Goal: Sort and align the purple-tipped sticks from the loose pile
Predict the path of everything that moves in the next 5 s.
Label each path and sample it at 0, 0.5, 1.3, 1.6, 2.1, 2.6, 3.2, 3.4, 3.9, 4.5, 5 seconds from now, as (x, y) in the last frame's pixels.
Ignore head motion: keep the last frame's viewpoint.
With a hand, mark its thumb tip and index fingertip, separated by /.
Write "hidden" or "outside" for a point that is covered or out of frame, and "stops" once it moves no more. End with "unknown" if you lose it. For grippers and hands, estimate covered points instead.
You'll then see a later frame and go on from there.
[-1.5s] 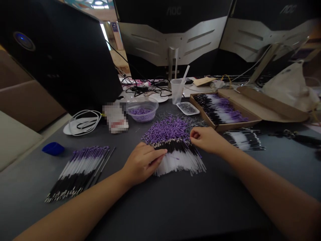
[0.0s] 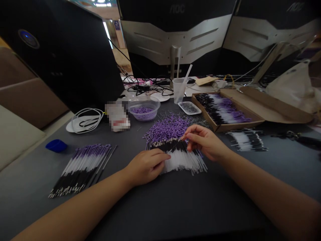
purple-tipped pen refill stick: (168, 153) (168, 152) (165, 146) (167, 139) (139, 139) (102, 168) (102, 170) (100, 171) hidden hidden hidden
left hand: (163, 161)/(172, 158) (163, 161)/(171, 156) (160, 150)/(164, 148) (150, 137)/(148, 136) (137, 125)/(136, 123) (109, 143)/(113, 144) (115, 148)/(112, 145) (109, 157)/(110, 153) (127, 149)/(125, 148) (156, 159)/(149, 163) (153, 158)/(149, 162)
right hand: (186, 135)/(187, 134) (182, 142)/(182, 140) (189, 134)/(189, 135) (187, 142)/(186, 143) (182, 155)/(179, 155) (180, 157)/(178, 158) (182, 154)/(180, 156) (182, 154)/(180, 156) (186, 142)/(185, 144) (188, 135)/(181, 130) (185, 132)/(180, 130)

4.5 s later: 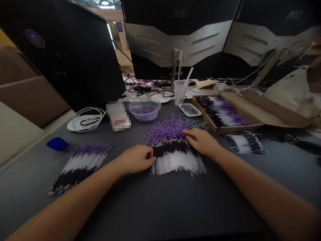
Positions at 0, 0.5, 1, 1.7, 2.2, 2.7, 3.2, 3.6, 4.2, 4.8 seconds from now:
purple-tipped pen refill stick: hidden (150, 164) (149, 159) (155, 149) (161, 146) (165, 151) (167, 152) (164, 156) (166, 161) (167, 164)
small purple plastic tip: hidden hidden hidden (182, 141) (182, 143) (184, 145) (186, 143) (184, 144) (181, 148) (173, 163)
left hand: (156, 159)/(149, 163) (153, 158)/(149, 162) (151, 149)/(149, 152) (154, 147)/(157, 144) (159, 146)/(159, 141) (163, 154)/(162, 156) (162, 158)/(160, 158) (162, 159)/(158, 161) (164, 165)/(159, 168) (166, 169)/(159, 172)
right hand: (187, 136)/(181, 132) (185, 133)/(180, 131) (184, 143)/(180, 143) (183, 145)/(178, 138) (180, 144)/(173, 139) (177, 148)/(172, 150) (180, 144)/(180, 145) (178, 147)/(174, 149) (177, 150)/(177, 147) (173, 162)/(176, 166)

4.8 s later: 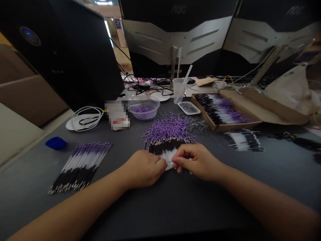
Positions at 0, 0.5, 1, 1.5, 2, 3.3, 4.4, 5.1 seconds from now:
purple-tipped pen refill stick: (166, 162) (166, 162) (167, 162) (167, 162) (167, 162) (165, 152) (165, 150) (169, 151)
left hand: (165, 167)/(158, 170) (164, 166)/(159, 170) (166, 165)/(159, 167) (164, 166)/(159, 169) (166, 166)/(159, 170) (159, 158)/(170, 151) (161, 155)/(170, 148) (162, 158)/(173, 147)
right hand: (172, 160)/(175, 164) (170, 157)/(175, 162) (173, 157)/(176, 167) (170, 160)/(174, 169) (173, 157)/(174, 168) (192, 139)/(187, 134) (184, 142)/(184, 140) (179, 150)/(176, 146)

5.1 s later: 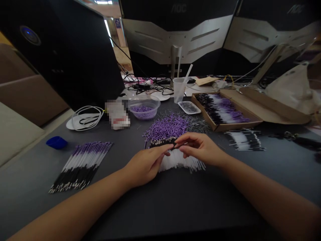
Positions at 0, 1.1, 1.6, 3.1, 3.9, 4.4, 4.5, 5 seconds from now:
purple-tipped pen refill stick: (169, 150) (144, 152) (101, 169) hidden hidden hidden hidden hidden
purple-tipped pen refill stick: hidden hidden hidden hidden (146, 160) (146, 153) (147, 151) (150, 149)
left hand: (162, 158)/(173, 146) (143, 126)/(139, 122) (114, 149)/(118, 144) (153, 153)/(146, 154) (146, 156)/(144, 158) (148, 140)/(151, 136) (150, 141)/(153, 135) (157, 149)/(155, 152)
right hand: (179, 150)/(176, 145) (177, 152)/(179, 155) (177, 150)/(180, 154) (195, 135)/(194, 135) (195, 132)/(193, 131) (194, 130)/(191, 129) (192, 130)/(189, 130) (180, 144)/(183, 143)

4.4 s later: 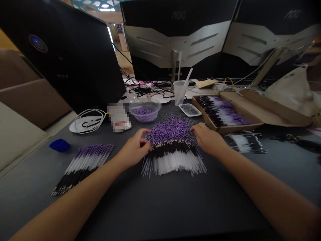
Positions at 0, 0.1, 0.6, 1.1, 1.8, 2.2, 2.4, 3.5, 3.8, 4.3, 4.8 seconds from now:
purple-tipped pen refill stick: (147, 155) (148, 154) (152, 152) (167, 160) (170, 162) (169, 162) (168, 163) (168, 160) (162, 152) (161, 148) (168, 150)
small purple plastic tip: hidden hidden (187, 143) (182, 148) (182, 149) (180, 152) (178, 154) (175, 155) (170, 148) (167, 147) hidden
left hand: (150, 143)/(152, 139) (151, 143)/(155, 138) (159, 152)/(157, 154) (168, 168)/(160, 173) (170, 168)/(164, 174) (170, 167)/(164, 175) (170, 168)/(164, 176) (168, 165)/(167, 169) (160, 157)/(163, 154) (158, 151)/(162, 147) (164, 160)/(171, 153)
right hand: (195, 132)/(192, 131) (193, 132)/(190, 132) (182, 147)/(184, 146) (179, 150)/(181, 150) (180, 151)/(180, 152) (180, 151)/(180, 152) (177, 155)/(177, 155) (181, 158)/(176, 156) (199, 136)/(196, 136) (196, 136)/(195, 136) (180, 142)/(180, 139)

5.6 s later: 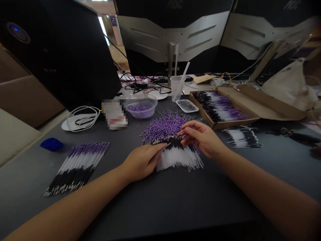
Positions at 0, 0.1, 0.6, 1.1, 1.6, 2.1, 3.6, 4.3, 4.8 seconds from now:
purple-tipped pen refill stick: (168, 145) (167, 146) (167, 146) (166, 146) (160, 148) (160, 140) hidden hidden hidden
left hand: (159, 155)/(167, 145) (159, 154)/(166, 145) (160, 154)/(167, 145) (162, 156)/(169, 144) (158, 150)/(161, 148) (152, 138)/(148, 138) (107, 148)/(111, 145) (149, 151)/(141, 155) (150, 151)/(143, 157)
right hand: (185, 129)/(183, 128) (185, 128)/(184, 128) (183, 131)/(182, 132) (174, 144)/(171, 140) (176, 142)/(177, 143) (177, 142)/(177, 142) (177, 145)/(176, 148) (189, 134)/(186, 132) (189, 133)/(189, 134)

